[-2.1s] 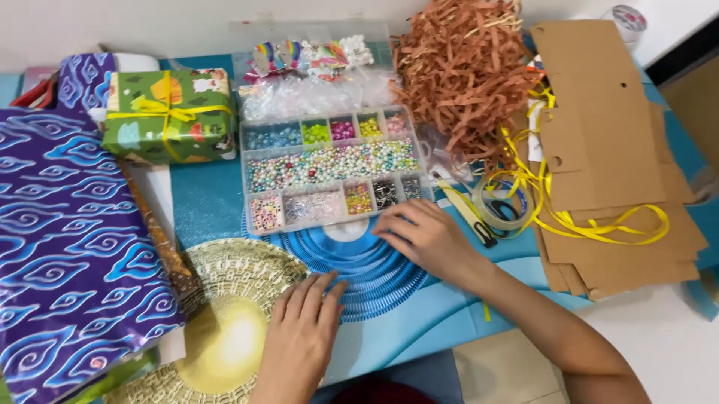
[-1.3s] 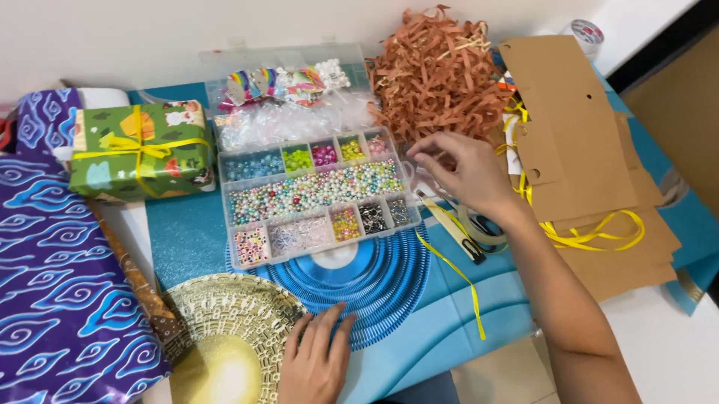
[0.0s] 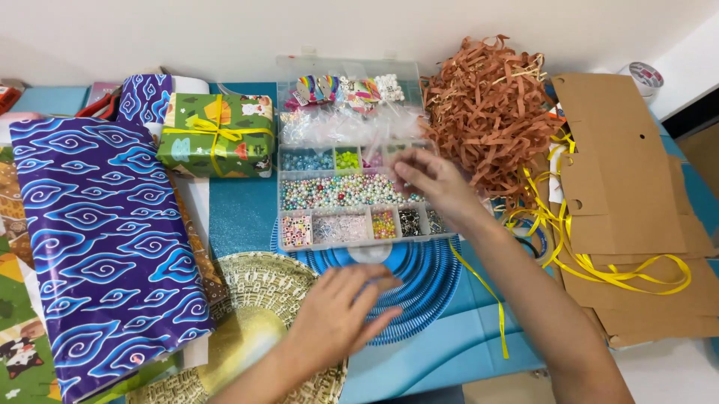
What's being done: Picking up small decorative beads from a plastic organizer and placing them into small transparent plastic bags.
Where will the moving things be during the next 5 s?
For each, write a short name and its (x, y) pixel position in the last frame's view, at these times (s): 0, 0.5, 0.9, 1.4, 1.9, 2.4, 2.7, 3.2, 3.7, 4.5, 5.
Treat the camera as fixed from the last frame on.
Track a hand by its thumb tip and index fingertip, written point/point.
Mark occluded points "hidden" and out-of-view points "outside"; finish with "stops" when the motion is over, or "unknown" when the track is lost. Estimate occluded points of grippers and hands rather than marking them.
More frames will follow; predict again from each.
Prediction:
small clear plastic bag: (382, 160) (370, 253) (363, 258) (365, 260) (368, 263) (369, 276) (370, 277) (371, 266) (370, 264) (372, 262) (376, 266)
left hand: (404, 312)/(395, 283) (389, 275)/(384, 232) (385, 280)/(376, 239) (385, 272)/(372, 251) (387, 282)/(381, 265) (370, 261)/(390, 272) (374, 270)/(391, 269) (367, 253)/(391, 254) (365, 254)/(388, 253) (364, 257)/(387, 254) (374, 258)/(390, 249)
right hand: (400, 171)/(393, 169) (380, 258)/(367, 254) (377, 262)/(361, 254) (385, 270)/(375, 264) (384, 259)/(378, 261) (382, 262)/(375, 270) (379, 264)/(375, 272) (400, 336)/(392, 303) outside (562, 356)/(561, 358) (383, 256)/(384, 248)

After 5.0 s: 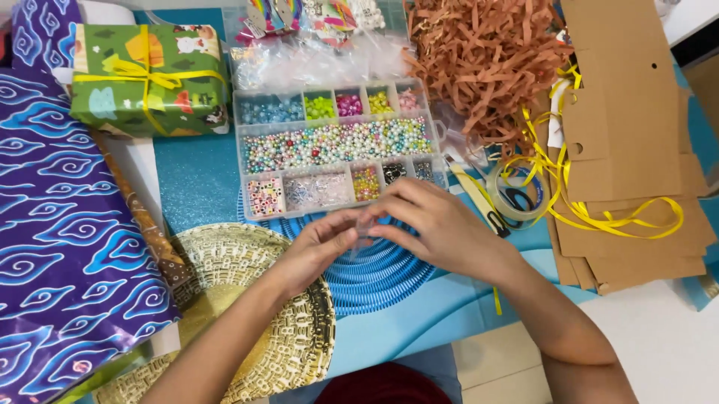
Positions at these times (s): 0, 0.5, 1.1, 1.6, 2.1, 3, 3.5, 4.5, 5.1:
right hand: (369, 226)/(370, 216) (361, 229)/(364, 230) (360, 232)/(360, 229) (359, 234)/(369, 230) (384, 157)/(382, 164) (272, 143)/(265, 143) (302, 160)/(307, 155) (390, 140)/(385, 132) (320, 140)/(310, 130)

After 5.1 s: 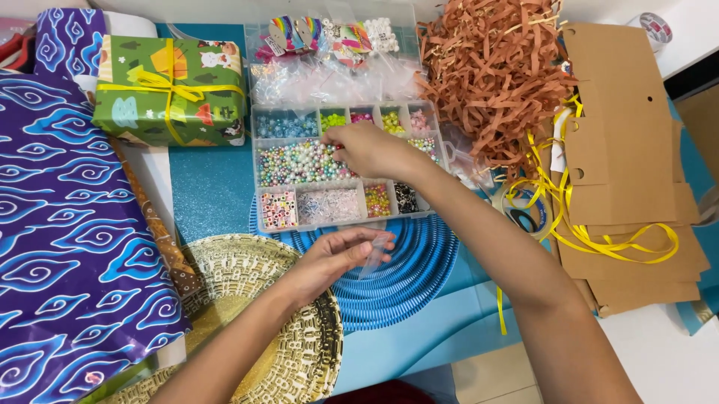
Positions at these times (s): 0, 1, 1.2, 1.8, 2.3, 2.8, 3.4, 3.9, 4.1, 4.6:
right hand: (334, 156)/(324, 145) (401, 163)/(389, 166) (429, 148)/(411, 148) (375, 165)/(363, 165) (303, 153)/(281, 154) (340, 174)/(332, 165) (418, 160)/(406, 160) (345, 164)/(335, 160) (366, 156)/(362, 158) (396, 170)/(400, 161)

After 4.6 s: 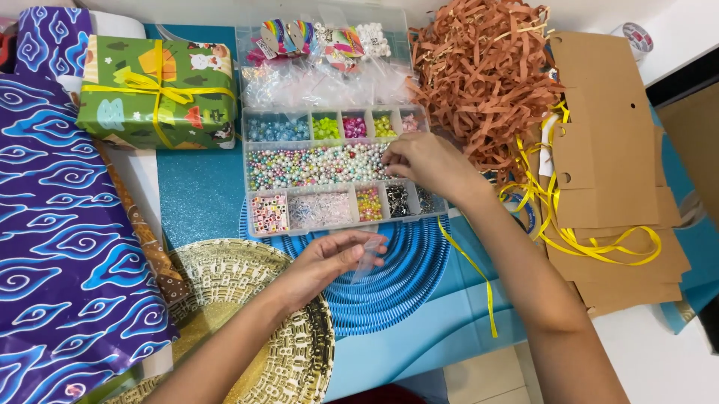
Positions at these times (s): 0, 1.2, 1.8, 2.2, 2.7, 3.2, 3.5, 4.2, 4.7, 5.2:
left hand: (363, 246)/(383, 239) (381, 271)/(372, 240) (364, 246)/(368, 243) (367, 239)/(390, 254) (362, 239)/(387, 249) (362, 241)/(388, 245) (362, 240)/(390, 245) (361, 239)/(388, 246) stops
right hand: (387, 174)/(391, 165) (370, 252)/(371, 251) (369, 267)/(371, 253) (380, 247)/(379, 253) (385, 234)/(382, 233) (384, 168)/(383, 162) (378, 172)/(379, 162) (377, 173)/(380, 162) (382, 241)/(380, 228) (377, 244)/(374, 238)

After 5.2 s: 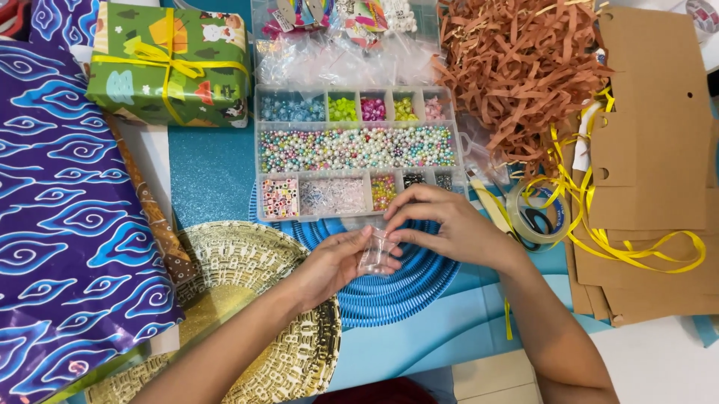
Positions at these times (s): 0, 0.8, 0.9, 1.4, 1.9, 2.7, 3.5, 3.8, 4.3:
small clear plastic bag: (377, 252) (375, 254) (374, 252) (376, 254) (379, 253) (385, 255) (390, 245) stops
left hand: (371, 227)/(397, 242) (371, 234)/(401, 237) (368, 234)/(399, 235) (368, 234)/(399, 237) (374, 239)/(398, 240) (381, 237)/(408, 240) (383, 225)/(407, 229) stops
right hand: (389, 237)/(386, 231) (388, 162)/(389, 152) (388, 163)/(389, 153) (399, 162)/(397, 160) (395, 239)/(389, 232) (428, 218)/(423, 228) (450, 190)/(440, 194) (429, 159)/(424, 156) (404, 155)/(408, 153)

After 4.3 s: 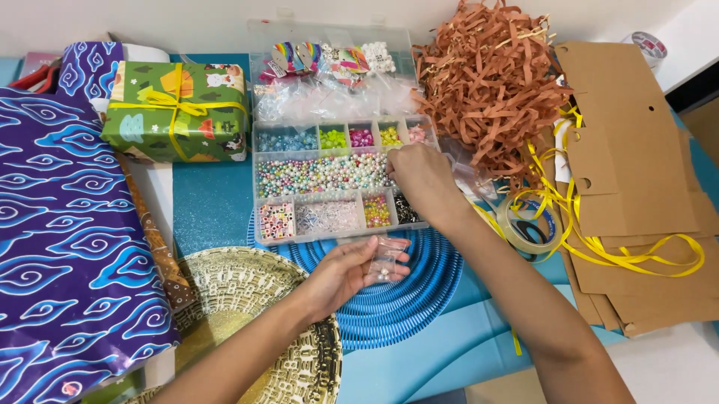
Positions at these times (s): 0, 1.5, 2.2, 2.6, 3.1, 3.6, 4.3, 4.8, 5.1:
small clear plastic bag: (384, 260) (383, 259) (383, 260) (381, 259) (381, 257) (380, 254) (378, 254) (390, 242) (390, 244)
left hand: (376, 238)/(404, 245) (372, 237)/(401, 246) (377, 238)/(404, 245) (376, 235)/(403, 245) (374, 235)/(401, 248) (373, 232)/(400, 250) (371, 235)/(400, 245) (386, 252)/(405, 247) (382, 257)/(403, 245)
right hand: (394, 178)/(397, 176) (387, 237)/(388, 233) (370, 175)/(363, 171) (368, 179)/(366, 175) (389, 226)/(380, 211) (395, 234)/(386, 222) (390, 243)/(391, 234) (398, 234)/(398, 226) (396, 234)/(397, 227)

